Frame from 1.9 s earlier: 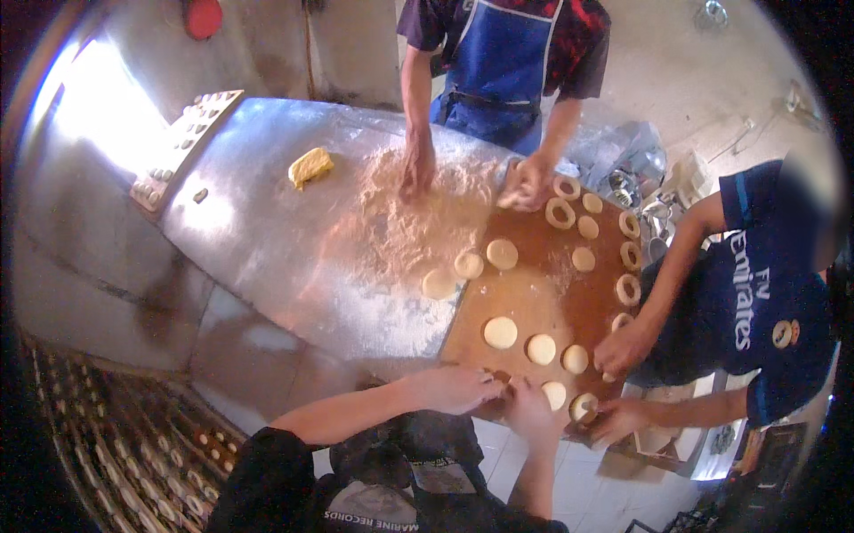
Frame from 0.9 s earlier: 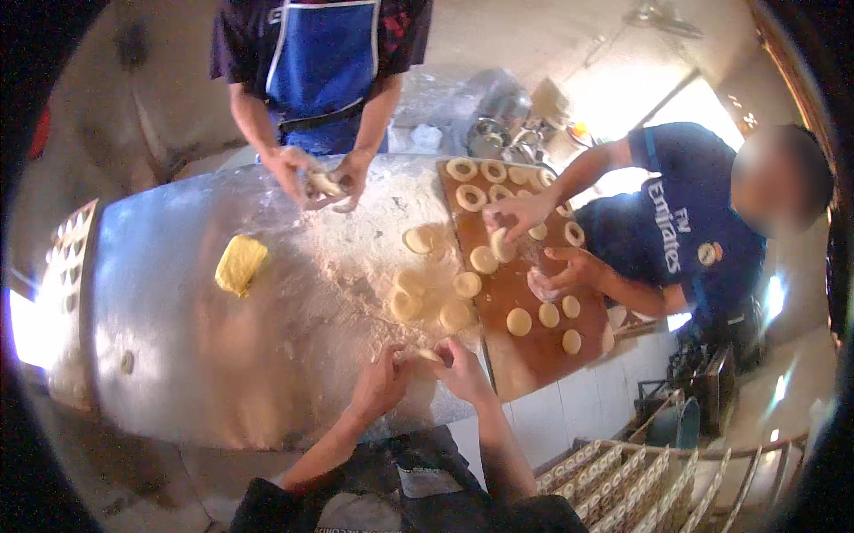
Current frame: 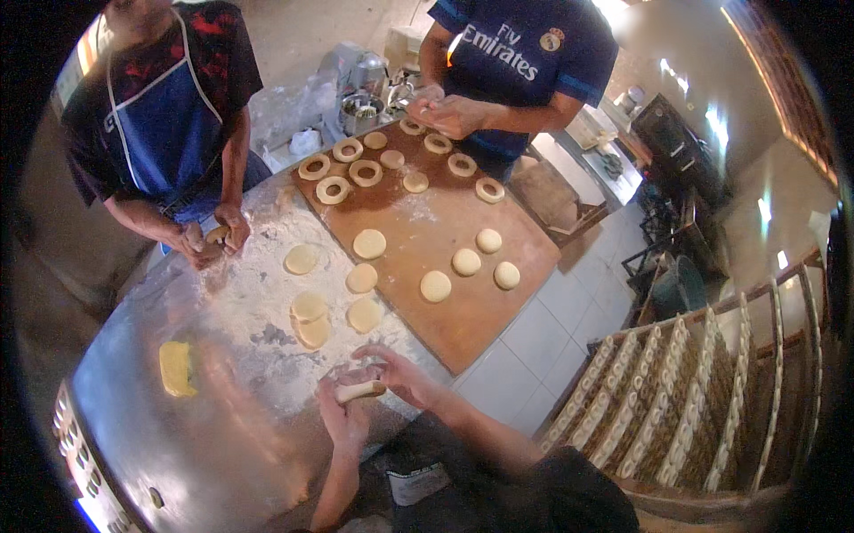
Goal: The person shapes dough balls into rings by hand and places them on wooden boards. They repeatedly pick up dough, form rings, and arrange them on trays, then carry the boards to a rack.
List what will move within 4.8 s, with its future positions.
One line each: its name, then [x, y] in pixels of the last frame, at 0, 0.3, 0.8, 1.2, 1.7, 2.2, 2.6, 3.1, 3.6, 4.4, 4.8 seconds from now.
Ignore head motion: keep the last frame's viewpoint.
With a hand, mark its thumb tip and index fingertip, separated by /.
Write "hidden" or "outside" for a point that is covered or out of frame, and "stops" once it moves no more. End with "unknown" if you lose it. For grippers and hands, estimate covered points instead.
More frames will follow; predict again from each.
dough piece: [360, 390] [413, 358] [439, 324] [445, 313] [455, 339] [447, 361] stops
dough piece: [435, 286] [435, 286] [435, 286] [435, 286] [435, 286] [435, 286] [431, 282] [338, 392] [328, 394] stops
dough piece: [507, 274] [507, 274] [507, 274] [507, 274] [507, 274] [503, 270] [494, 287] [379, 369] [363, 399] [368, 422] [417, 389]
left hand: [351, 391]/[336, 370] [396, 351]/[387, 341] [440, 320]/[434, 313] [448, 312]/[441, 302] [420, 318]/[397, 317] [440, 321]/[404, 312] [443, 288]/[429, 279] [339, 380]/[335, 368] [367, 401]/[356, 393] [366, 412]/[351, 396] [400, 388]/[396, 376]
right hand: [373, 380]/[354, 356] [413, 330]/[392, 312] [455, 315]/[422, 301] [454, 305]/[432, 282] [449, 304]/[442, 276] [498, 284]/[499, 265] [488, 289]/[492, 273] [384, 359]/[381, 343] [375, 394]/[377, 374] [391, 404]/[377, 378] [424, 373]/[399, 355]

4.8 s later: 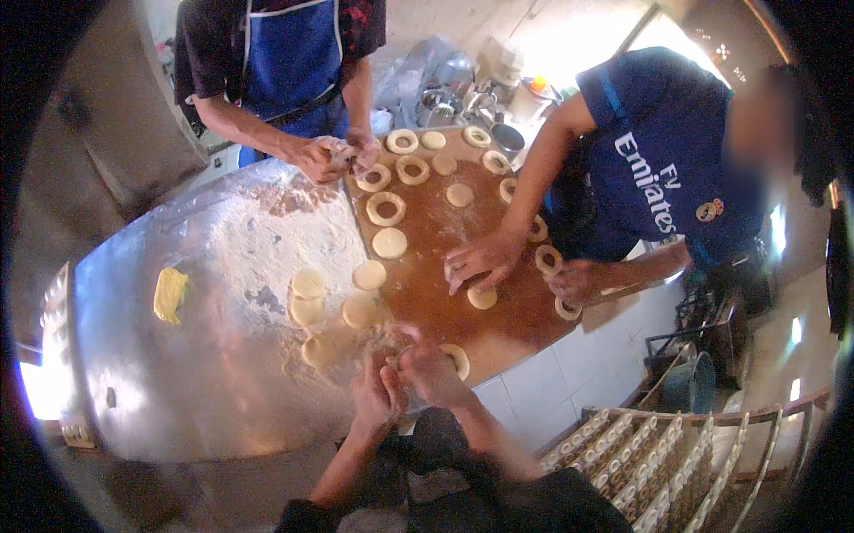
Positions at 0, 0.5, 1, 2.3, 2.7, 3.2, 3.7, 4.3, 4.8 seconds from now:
dough piece: [398, 366] [489, 349] [525, 342] [469, 368] [491, 374] stops
dough piece: [360, 312] [360, 312] [360, 312] [360, 312] [354, 336] [343, 369] [324, 379] [359, 357] [467, 361]
left hand: [386, 365]/[387, 353] [466, 334]/[463, 324] [494, 321]/[488, 309] [410, 369]/[388, 346] [349, 381]/[339, 370] [350, 375]/[344, 366] [313, 372]/[297, 345] [347, 348]/[355, 340] [434, 339]/[430, 330]
right hand: [415, 354]/[396, 331] [516, 323]/[486, 306] [536, 315]/[518, 289] [440, 350]/[443, 323] [362, 335]/[361, 319] [356, 355]/[359, 325] [355, 348]/[344, 328] [393, 338]/[366, 314] [462, 335]/[438, 320]

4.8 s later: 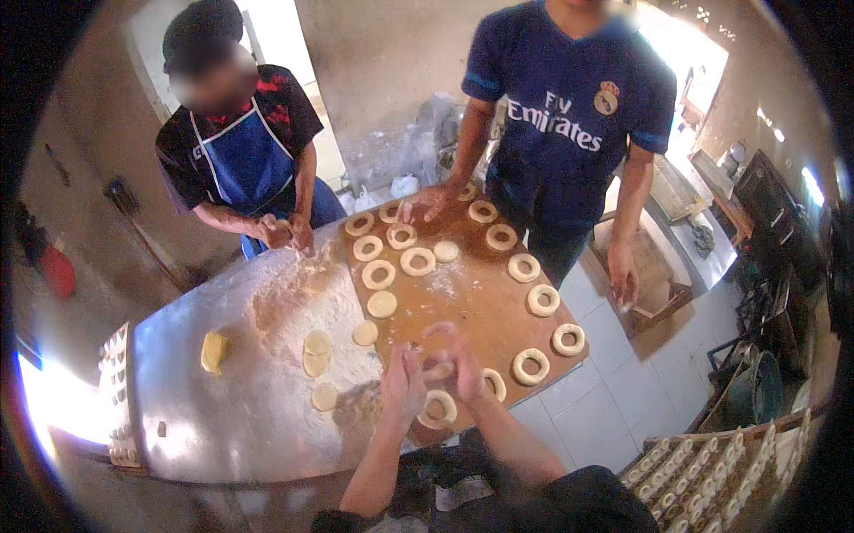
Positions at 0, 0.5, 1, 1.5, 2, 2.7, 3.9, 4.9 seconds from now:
dough piece: [436, 369] [425, 368] stops
dough piece: [364, 333] [364, 333] [364, 333] [343, 336] [334, 359] [298, 372] [394, 361] [469, 346]
left hand: [411, 353]/[411, 347] [399, 333]/[397, 337] [409, 366]/[377, 346] [309, 349]/[298, 342] [349, 371]/[346, 365] [324, 374]/[308, 353] [386, 351]/[388, 343] [444, 337]/[424, 311]
right hand: [432, 345]/[415, 335] [427, 325]/[423, 311] [418, 356]/[421, 322] [356, 336]/[365, 324] [358, 354]/[360, 339] [328, 375]/[329, 348] [400, 338]/[402, 323] [467, 339]/[474, 306]

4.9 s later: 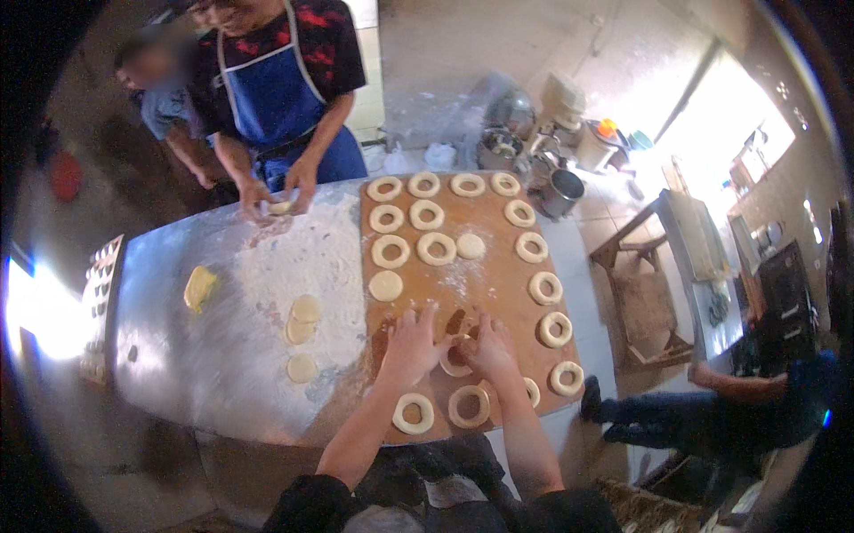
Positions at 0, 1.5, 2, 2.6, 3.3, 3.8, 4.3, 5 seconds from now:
dough piece: [303, 368] [303, 368] [303, 368] [303, 368] [303, 368] [303, 368] [299, 366] [278, 361]
dough piece: [386, 285] [305, 330] [296, 339] [355, 336] [515, 337] [511, 345] stops
left hand: [435, 335]/[422, 301] [303, 341]/[305, 326] [295, 342]/[288, 318] [354, 324]/[359, 317] [518, 327]/[516, 324] [511, 328]/[501, 295] [331, 356]/[321, 341] [281, 371]/[284, 361]
right hand: [457, 341]/[474, 309] [311, 336]/[320, 301] [317, 324]/[315, 307] [363, 326]/[370, 294] [527, 329]/[525, 309] [525, 336]/[544, 309] [387, 359]/[387, 336] [289, 362]/[297, 332]

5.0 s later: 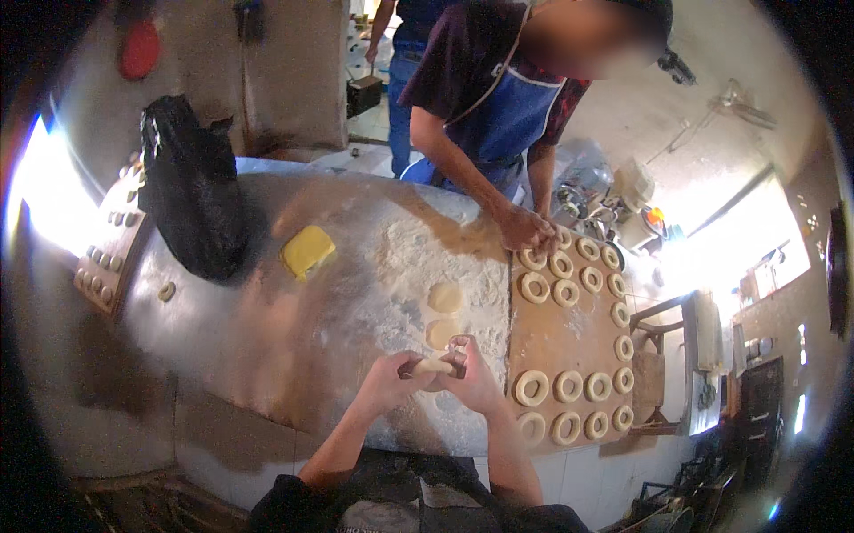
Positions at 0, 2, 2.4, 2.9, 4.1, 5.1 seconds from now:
dough piece: [443, 333] [602, 348] [565, 346] stops
dough piece: [432, 365] [534, 335] stops
dough piece: [446, 297] [446, 297] [446, 297] [446, 297] [435, 339] [505, 352]
left hand: [430, 376]/[424, 364] [591, 334]/[581, 328] [561, 327]/[551, 300] [547, 312]/[554, 297] [434, 346]/[426, 336] [499, 326]/[500, 327]
right hand: [437, 367]/[451, 339] [614, 337]/[597, 323] [568, 338]/[588, 317] [563, 328]/[565, 302] [439, 337]/[455, 311] [536, 336]/[525, 314]

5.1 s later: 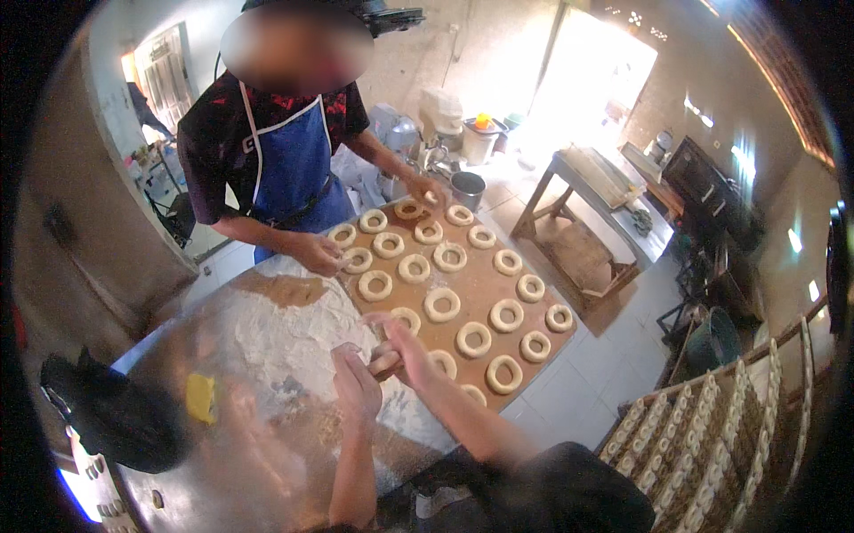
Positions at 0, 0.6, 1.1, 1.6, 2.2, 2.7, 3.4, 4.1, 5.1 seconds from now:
wooden board: [447, 290] [447, 290] [447, 290] [447, 290] [452, 295] [464, 288] [479, 283] [431, 327] [423, 490]
dough piece: [471, 397] [471, 397] [471, 397] [471, 397] [482, 398] [520, 385] [605, 373] [554, 326] [487, 428]
dough piece: [442, 304] [442, 304] [442, 304] [442, 304] [441, 305] [460, 298] [499, 305] [455, 335] [452, 496]
dough piece: [403, 321] [403, 321] [403, 321] [403, 321] [403, 329] [426, 327] [479, 362] [476, 386] [488, 497]
dough piece: [503, 374] [503, 374] [503, 374] [503, 374] [512, 367] [542, 347] [606, 325] [530, 290] [454, 425]
dough piece: [439, 365] [439, 365] [439, 365] [439, 365] [444, 369] [476, 363] [555, 374] [523, 353] [488, 459]
dough piece: [474, 338] [474, 338] [474, 338] [474, 338] [476, 336] [501, 323] [557, 317] [496, 310] [451, 460]
dough piece: [506, 316] [506, 316] [506, 316] [506, 316] [504, 310] [522, 293] [561, 270] [475, 274] [414, 456]
dough piece: [383, 361] [474, 295] [475, 277] [470, 289] [467, 283] [479, 272] [501, 255] [426, 294] [410, 491]
left hand: [347, 352]/[355, 349] [472, 269]/[466, 268] [480, 250]/[466, 251] [405, 348]/[379, 350] [430, 398]/[412, 409] [455, 404]/[446, 395] [570, 418]/[556, 423] [560, 360]/[553, 374] [525, 438]/[512, 441]
right hand: [373, 341]/[357, 326] [500, 255]/[477, 256] [481, 250]/[470, 242] [554, 284]/[554, 278] [566, 273]/[546, 302] [573, 253]/[548, 276] [575, 224]/[552, 245] [461, 225]/[457, 239] [370, 421]/[365, 422]

